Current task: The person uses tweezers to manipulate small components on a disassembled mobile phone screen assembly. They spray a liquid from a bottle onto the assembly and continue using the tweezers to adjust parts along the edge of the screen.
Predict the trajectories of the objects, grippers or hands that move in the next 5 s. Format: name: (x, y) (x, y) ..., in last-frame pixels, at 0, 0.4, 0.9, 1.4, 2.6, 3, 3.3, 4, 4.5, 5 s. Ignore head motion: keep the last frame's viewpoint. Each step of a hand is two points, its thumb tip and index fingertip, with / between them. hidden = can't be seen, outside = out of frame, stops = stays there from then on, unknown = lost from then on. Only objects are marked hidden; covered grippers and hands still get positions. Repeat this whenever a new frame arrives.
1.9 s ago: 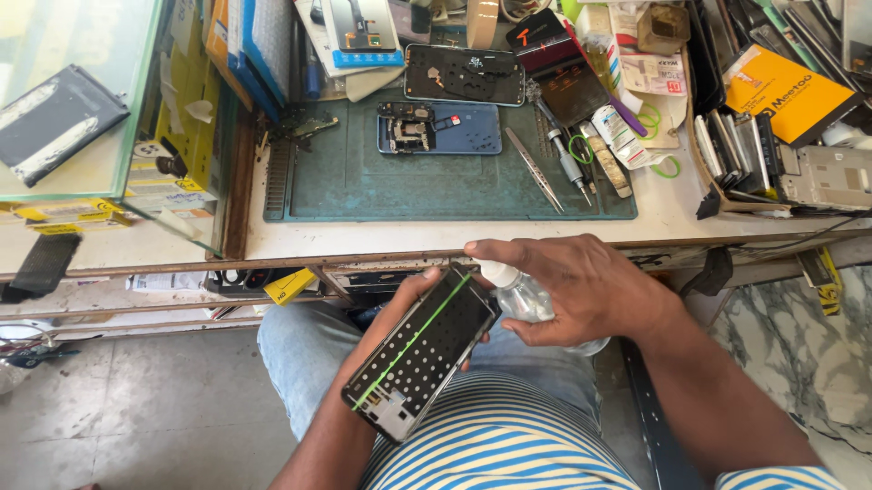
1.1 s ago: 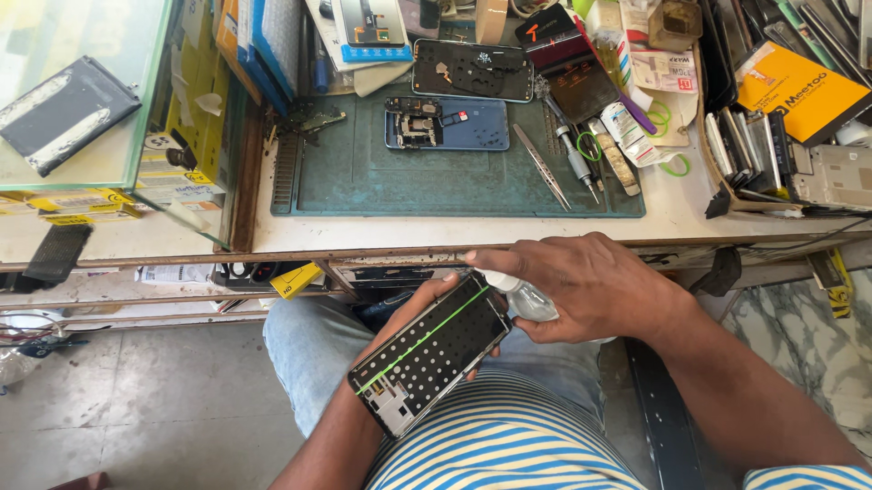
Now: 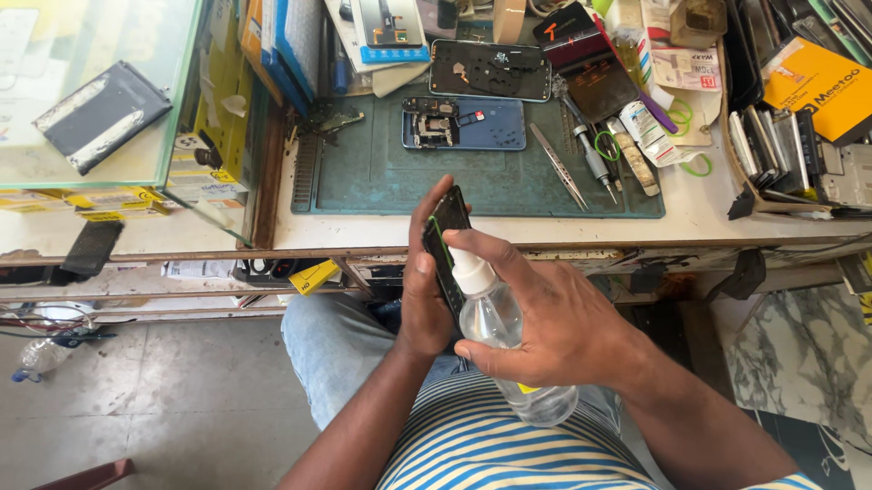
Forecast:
black dotted phone frame with green stripe: (448, 256) (446, 251) (440, 239) (421, 233) (466, 284) (481, 310) (482, 317) (479, 321) (468, 308) (464, 298)
clear spray bottle with white nozzle: (507, 340) (515, 348) (529, 354) (545, 338) (586, 306) (581, 307) (577, 308) (570, 315) (577, 326) (573, 335)
left hand: (420, 254)/(443, 184) (412, 249)/(434, 179) (396, 232)/(413, 163) (354, 213)/(385, 153) (413, 228)/(467, 196) (435, 250)/(487, 226) (435, 256)/(489, 241) (435, 253)/(496, 250) (429, 240)/(489, 228) (421, 235)/(481, 213)
right hand: (467, 356)/(455, 230) (477, 365)/(460, 245) (491, 366)/(470, 268) (510, 351)/(498, 257) (555, 321)/(556, 212) (551, 317)/(528, 229) (544, 321)/(519, 230) (537, 325)/(514, 243) (547, 348)/(515, 255) (545, 362)/(517, 261)

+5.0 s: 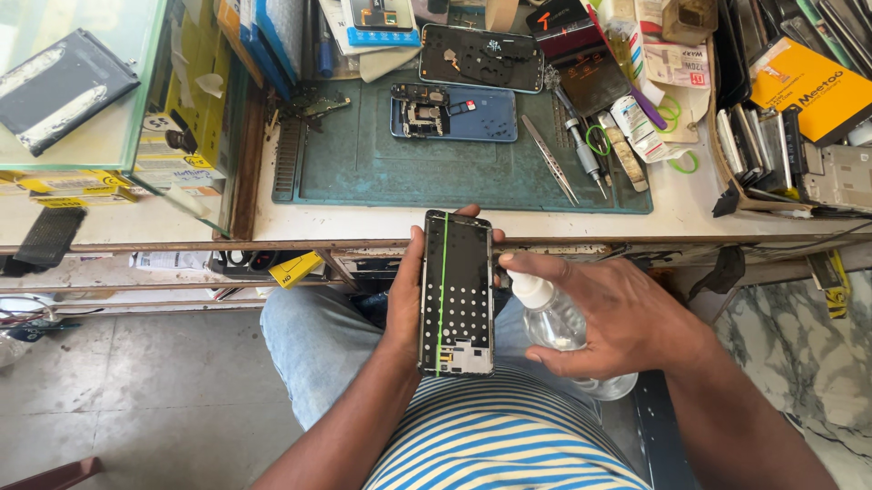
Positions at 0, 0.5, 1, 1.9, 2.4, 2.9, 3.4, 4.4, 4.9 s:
black dotted phone frame with green stripe: (456, 293) (474, 296) (456, 292) (450, 243) (437, 176) (429, 179) (441, 188) stops
clear spray bottle with white nozzle: (567, 331) (539, 345) (653, 227) (764, 156) (777, 159) stops
left hand: (414, 227)/(475, 206) (439, 237)/(486, 202) (407, 233)/(449, 200) (394, 223)/(395, 168) (406, 183)/(358, 140) (408, 201)/(354, 118) (412, 230)/(383, 139) (404, 233)/(386, 147) (412, 239)/(387, 152)
right hand: (537, 358)/(512, 255) (500, 350)/(485, 235) (623, 218)/(727, 95) (726, 145)/(842, 85) (625, 173)/(624, 157) (639, 164)/(634, 153) (624, 180)/(635, 179) (631, 177)/(652, 172) (566, 177)/(582, 173)

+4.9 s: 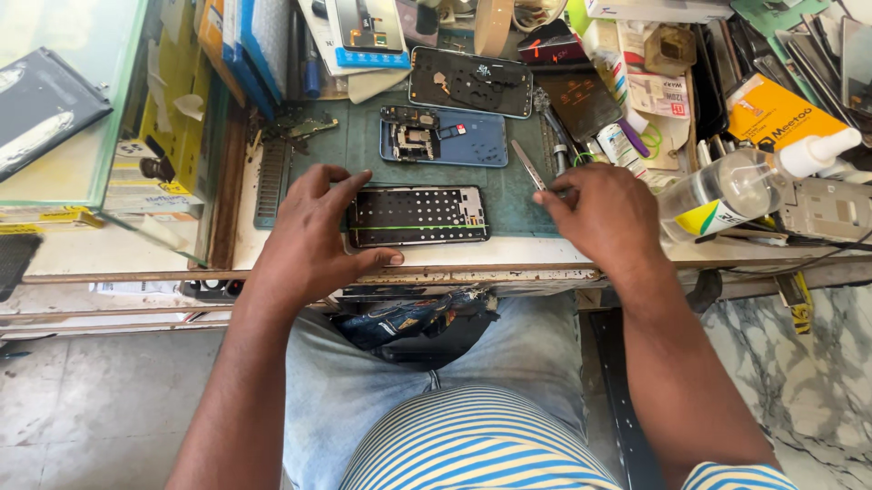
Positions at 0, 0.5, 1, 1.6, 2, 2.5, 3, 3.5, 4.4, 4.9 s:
metal tweezers: (537, 180) (604, 206) (545, 226) (530, 214) (526, 211) (526, 209) (528, 212) (515, 210) stops
left hand: (389, 261)/(364, 173) (411, 266)/(380, 178) (440, 257)/(405, 178) (440, 256)/(408, 184) stops
right hand: (540, 200)/(556, 196) (559, 196)/(574, 187) (507, 227)/(509, 209) (496, 221)/(499, 212) (495, 218)/(500, 211) (491, 215)/(497, 209) (493, 218)/(498, 211) (488, 212)/(493, 204) stops

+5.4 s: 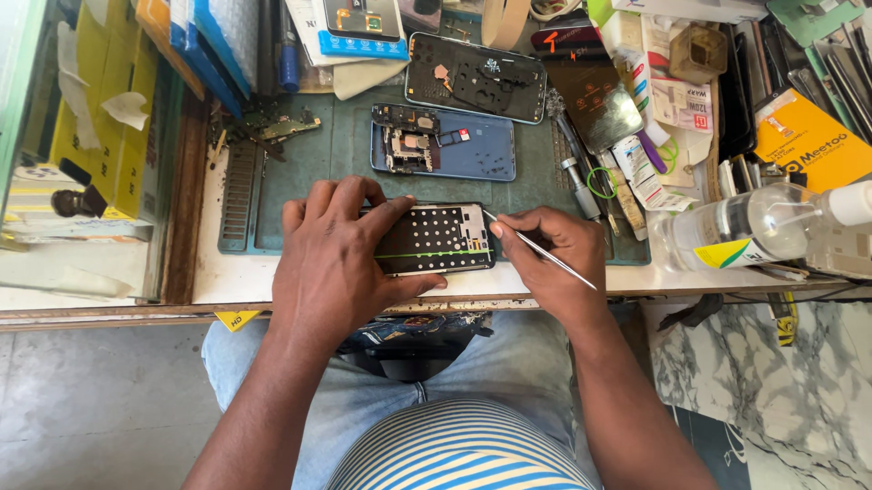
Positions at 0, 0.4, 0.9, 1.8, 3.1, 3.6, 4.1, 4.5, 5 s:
metal tweezers: (540, 249) (552, 254) (547, 252) (545, 253) (535, 236) (586, 269) (569, 311) (587, 323) (578, 373)
left hand: (436, 289)/(406, 205) (435, 293)/(403, 206) (434, 292)/(405, 204) (435, 290)/(404, 204) (434, 289)/(407, 203) (438, 286)/(403, 202) (436, 285)/(408, 194) (436, 283)/(408, 189) (501, 353)/(499, 344)
right hand: (496, 230)/(501, 226) (504, 241)/(507, 236) (499, 235)/(503, 225) (500, 234)/(506, 226) (489, 223)/(497, 212) (537, 255)/(546, 242) (530, 285)/(544, 271) (546, 300)/(556, 283) (522, 370)/(533, 352)

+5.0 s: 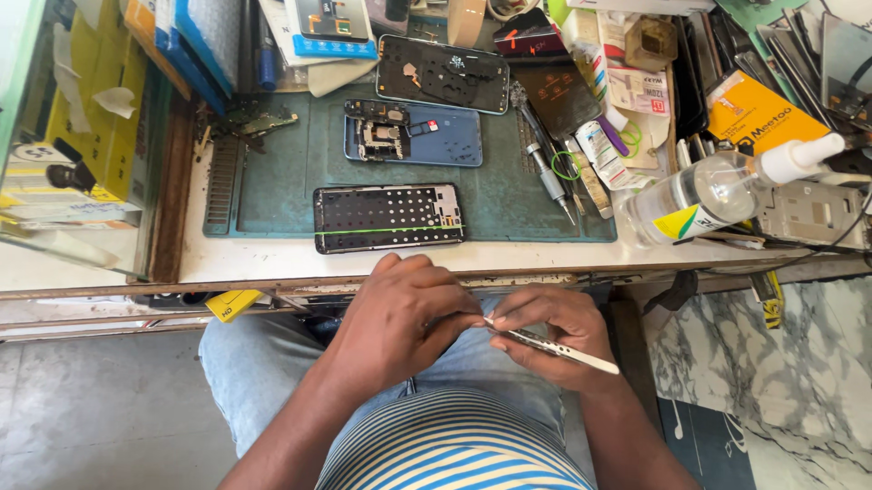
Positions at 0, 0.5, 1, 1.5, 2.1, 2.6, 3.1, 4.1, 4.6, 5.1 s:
metal tweezers: (550, 346) (556, 271) (537, 265) (530, 261) (529, 266) (521, 266) (520, 269) stops
left hand: (473, 327)/(472, 320) (458, 341)/(423, 323) (411, 275)/(374, 169) (414, 270)/(379, 185) stops
right hand: (499, 347)/(507, 328) (518, 265)/(522, 242) (494, 255)/(496, 243) (486, 249)/(491, 240) (485, 249)/(488, 241) (483, 245)/(487, 235) stops

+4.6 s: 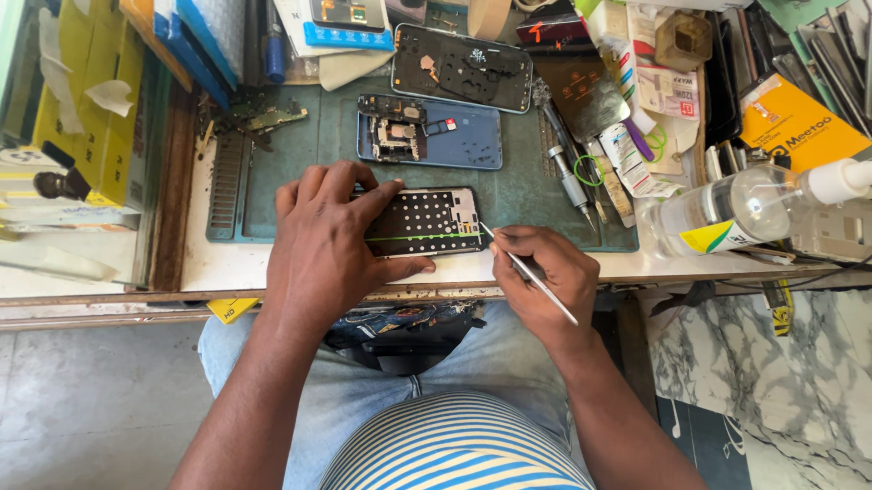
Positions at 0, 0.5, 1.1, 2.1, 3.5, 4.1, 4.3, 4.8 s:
black dotted phone frame with green stripe: (407, 223) (407, 223) (407, 223) (407, 223) (435, 236) (424, 231) stops
metal tweezers: (529, 274) (531, 276) (528, 273) (558, 339) (601, 274) (558, 271) (551, 273) (550, 273)
left hand: (425, 274)/(395, 185) (426, 274)/(396, 184) (426, 275)/(396, 186) (480, 316)/(471, 286) (442, 292)/(408, 193) (432, 276)/(411, 187) stops
right hand: (495, 247)/(504, 238) (498, 246)/(506, 238) (497, 244)/(507, 239) (503, 323)/(513, 309) (562, 255)/(575, 243) (515, 251)/(525, 241) (508, 252)/(519, 244) (507, 252)/(519, 245)

